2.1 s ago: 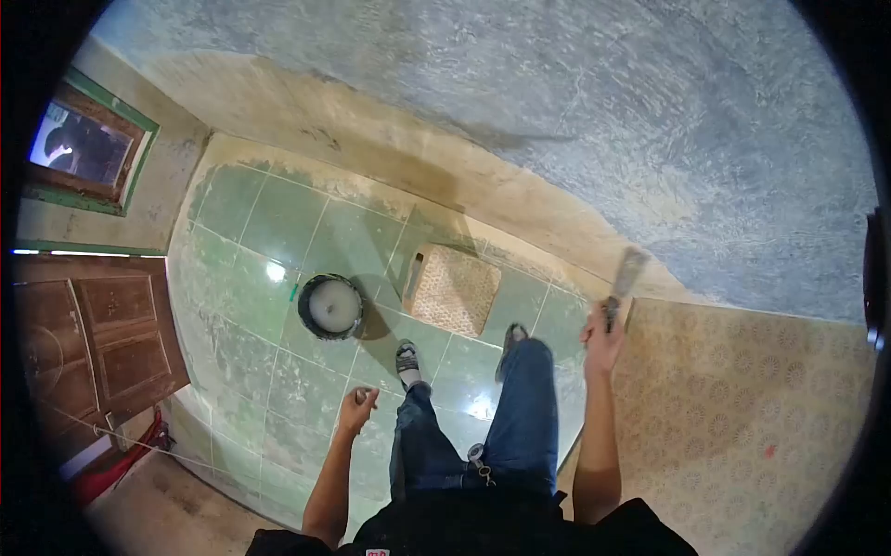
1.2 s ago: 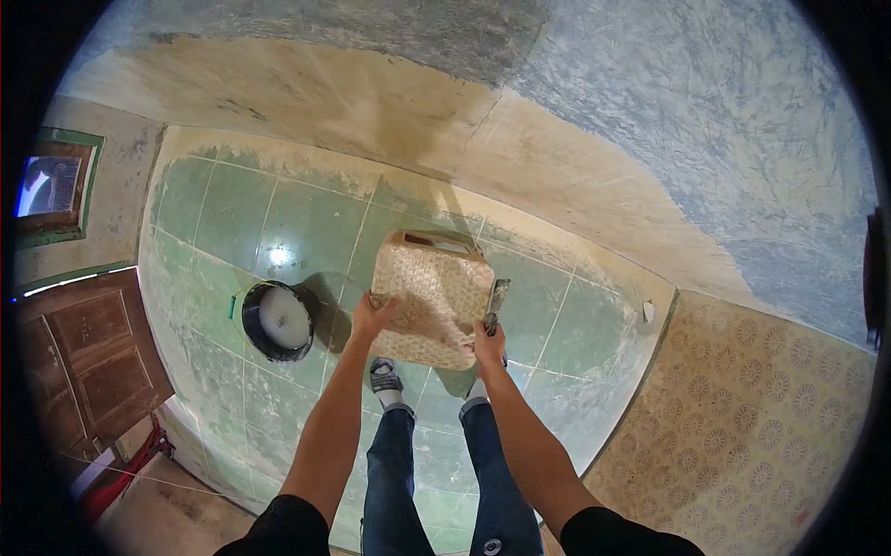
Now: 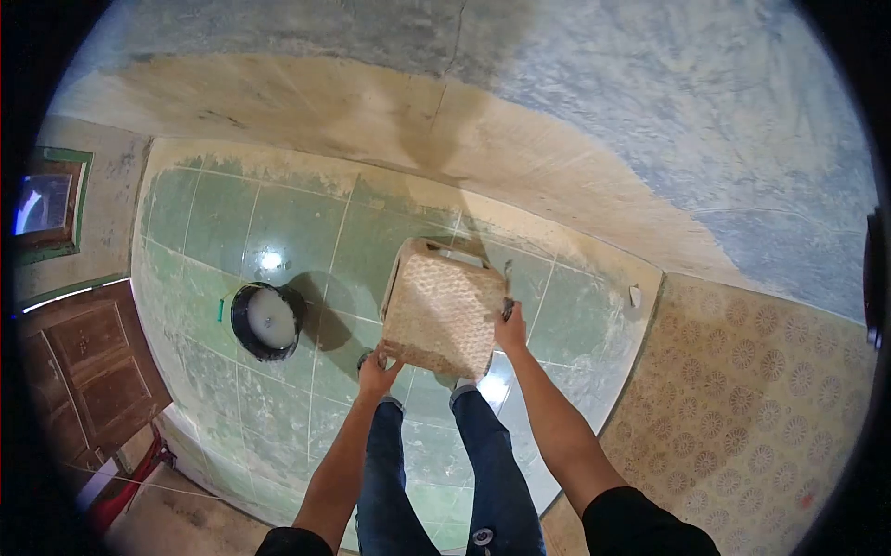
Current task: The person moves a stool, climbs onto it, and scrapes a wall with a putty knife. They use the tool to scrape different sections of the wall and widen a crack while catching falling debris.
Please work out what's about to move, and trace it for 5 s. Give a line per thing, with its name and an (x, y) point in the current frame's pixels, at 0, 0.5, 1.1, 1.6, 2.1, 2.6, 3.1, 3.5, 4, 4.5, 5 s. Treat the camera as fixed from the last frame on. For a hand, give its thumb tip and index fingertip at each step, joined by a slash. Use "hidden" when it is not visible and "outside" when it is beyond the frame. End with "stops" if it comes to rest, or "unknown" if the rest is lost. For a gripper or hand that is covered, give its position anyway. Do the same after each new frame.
beige woven-pattern stool: (443, 310) (424, 345) (424, 345) hidden hidden hidden hidden hidden hidden hidden hidden
putty knife with black and red handle: (508, 295) (548, 371) (719, 494) hidden hidden hidden hidden hidden hidden hidden hidden
small wooden-handled brush: (381, 361) (350, 412) (277, 388) hidden hidden hidden hidden hidden hidden hidden hidden
left hand: (404, 363)/(384, 348) (369, 415)/(349, 390) (315, 429)/(301, 361) unknown
right hand: (494, 311)/(509, 303) (538, 393)/(544, 389) (690, 514)/(688, 506) unknown

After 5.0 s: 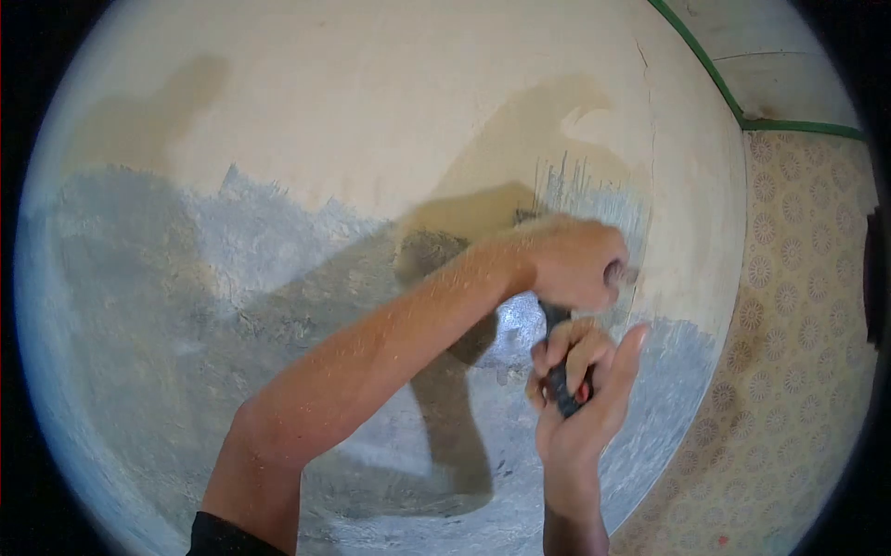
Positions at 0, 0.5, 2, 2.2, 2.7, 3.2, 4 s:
putty knife with black and red handle: (557, 317) (566, 303) (582, 255) (576, 324) (557, 341) (561, 260) (517, 278)
small wooden-handled brush: (618, 274) (628, 255) (632, 212) (627, 276) (612, 288) (614, 205) (585, 229)
left hand: (611, 294)/(591, 280) (627, 278)/(609, 263) (625, 238)/(609, 224) (620, 297)/(602, 283) (610, 310)/(596, 291) (612, 249)/(591, 236) (587, 266)/(565, 251)
right hand: (652, 333)/(579, 384) (674, 318)/(591, 370) (698, 247)/(641, 308) (704, 321)/(636, 390) (677, 350)/(601, 405) (687, 264)/(617, 330) (646, 276)/(565, 354)

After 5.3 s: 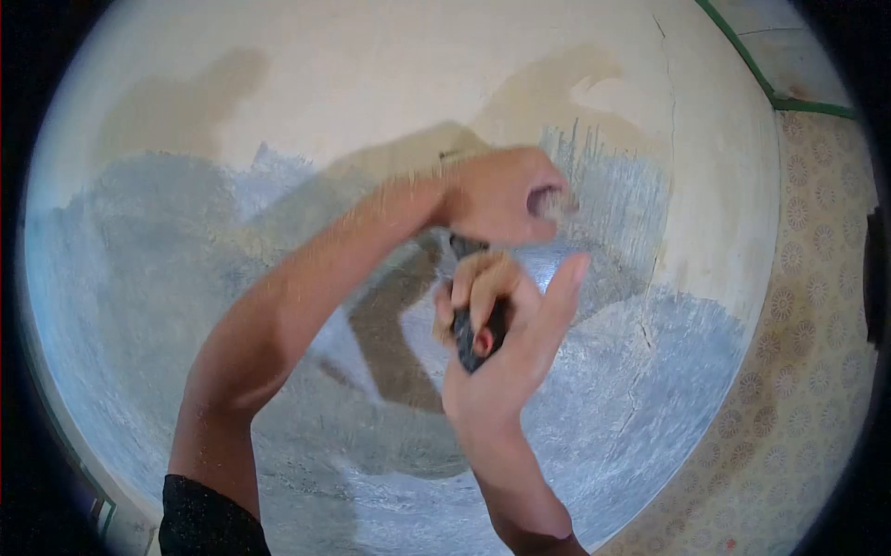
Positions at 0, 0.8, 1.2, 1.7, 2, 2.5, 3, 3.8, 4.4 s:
putty knife with black and red handle: (468, 253) (517, 241) (536, 240) (551, 244) (553, 241) (560, 272) (582, 285) (524, 539) (526, 538)
small wooden-handled brush: (551, 203) (592, 192) (611, 199) (621, 203) (626, 211) (626, 219) (625, 228) (542, 523) (587, 434)
left hand: (549, 231)/(547, 215) (579, 223)/(569, 209) (599, 229)/(583, 214) (605, 223)/(591, 209) (611, 236)/(594, 224) (613, 279)/(580, 270) (642, 256)/(599, 251) (548, 524)/(543, 515) outside
right hand: (589, 278)/(482, 330) (639, 259)/(546, 306) (658, 255)/(572, 299) (654, 310)/(558, 321) (578, 340)/(540, 333) (554, 372)/(540, 373) (669, 343)/(615, 368) (516, 537)/(512, 539) (532, 555)/(526, 553)

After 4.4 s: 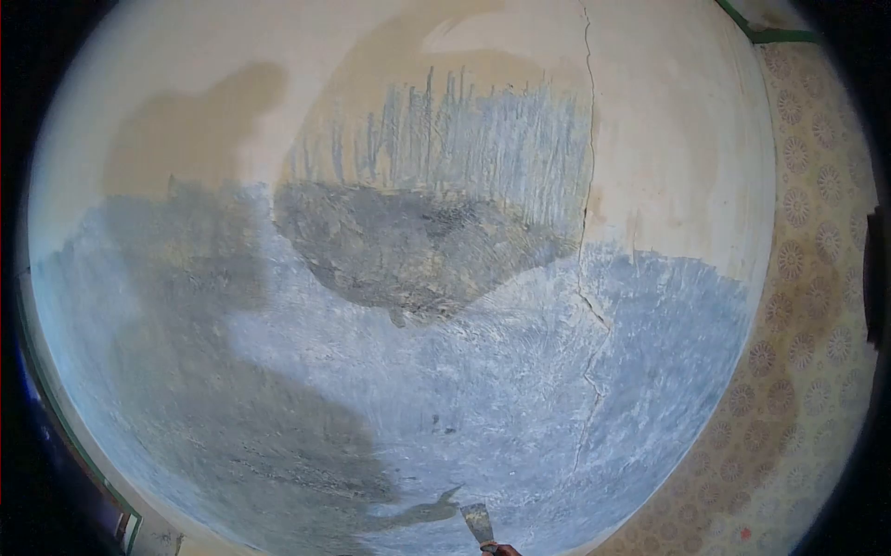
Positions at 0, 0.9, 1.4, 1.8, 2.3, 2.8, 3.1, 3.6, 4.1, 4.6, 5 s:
putty knife with black and red handle: (483, 535) (534, 549) (547, 532) (563, 534) (578, 533) (579, 541) (575, 541) (584, 547) (598, 541) (586, 536) (590, 532)
small wooden-handled brush: (506, 430) (527, 139) (574, 147) (595, 123) (589, 199) (582, 224) (595, 234) (594, 152) (573, 142) (555, 244) (571, 220)
left hand: outside (522, 149)/(523, 124) (542, 140)/(567, 142) (563, 128)/(582, 128) (548, 198)/(574, 197) (542, 219)/(556, 219) (560, 217)/(575, 220) (560, 160)/(587, 149) (536, 142)/(549, 147) (516, 249)/(532, 251) (539, 203)/(561, 205)
right hand: (488, 555)/(483, 551) outside (550, 547)/(549, 541) (563, 548)/(564, 541) (576, 547)/(577, 543) outside/(579, 550) (575, 555)/(577, 550) outside (595, 555)/(596, 554) (585, 549)/(586, 543) (588, 547)/(588, 544)

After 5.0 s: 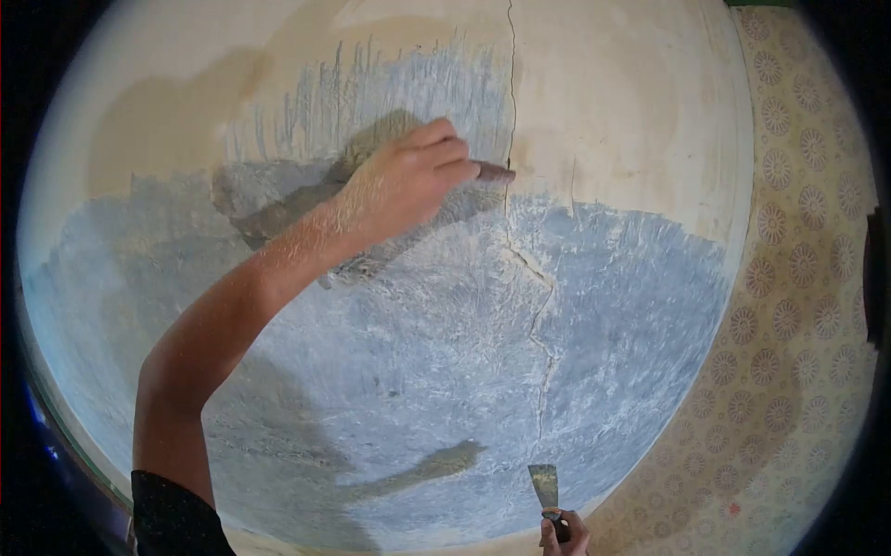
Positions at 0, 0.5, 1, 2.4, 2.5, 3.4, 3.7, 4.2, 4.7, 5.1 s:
putty knife with black and red handle: (550, 505) (552, 507) (554, 502) (561, 513) (559, 514) (554, 511) (555, 516) (547, 512) (554, 517) (575, 525)
small wooden-handled brush: (486, 171) (517, 98) (506, 82) (491, 113) (487, 51) (511, 108) (505, 75) (520, 149) (521, 167) (458, 191)
left hand: (449, 156)/(474, 157) (482, 123)/(528, 115) (462, 91)/(479, 89) (456, 116)/(469, 115) (463, 62)/(473, 61) (462, 119)/(484, 116) (469, 86)/(488, 82) (475, 153)/(512, 150) (484, 166)/(524, 165) (414, 191)/(443, 198)
right hand: (547, 521)/(548, 518) (549, 523)/(552, 518) (554, 517)/(556, 513) (559, 531)/(561, 527) (557, 530)/(558, 525) (549, 529)/(551, 524) (551, 532)/(553, 529) (545, 529)/(547, 523) (551, 536)/(553, 530) (566, 542)/(569, 541)

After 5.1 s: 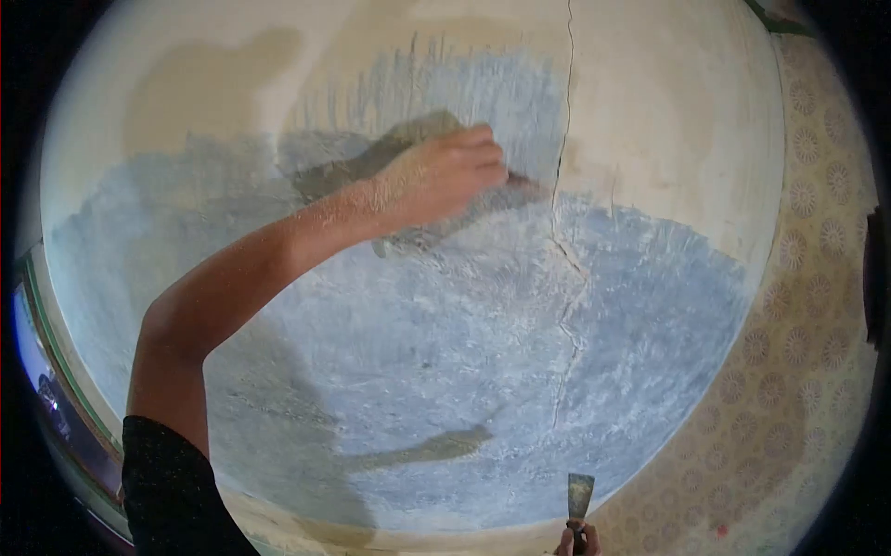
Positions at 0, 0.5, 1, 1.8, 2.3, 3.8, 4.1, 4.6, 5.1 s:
putty knife with black and red handle: (578, 514) (559, 497) (511, 521) (366, 481) (370, 482) (306, 214) (337, 162) (324, 181) (304, 172)
small wooden-handled brush: (515, 181) (492, 64) (364, 466) (315, 500) (294, 496) (248, 244) hidden hidden hidden
left hand: (476, 176)/(501, 186) (468, 77)/(478, 76) (364, 471)/(362, 475) (327, 502)/(324, 510) (310, 499)/(302, 510) (283, 246)/(275, 259) (382, 272)/(337, 274) (340, 270)/(300, 293) (309, 216)/(268, 242)
right hand: (567, 530)/(570, 530) (551, 513)/(554, 507) (512, 536)/(519, 522) (363, 504)/(378, 477) (361, 487)/(385, 460) (307, 224)/(311, 206) (324, 217)/(323, 200) (312, 243)/(298, 230) (299, 217)/(288, 201)

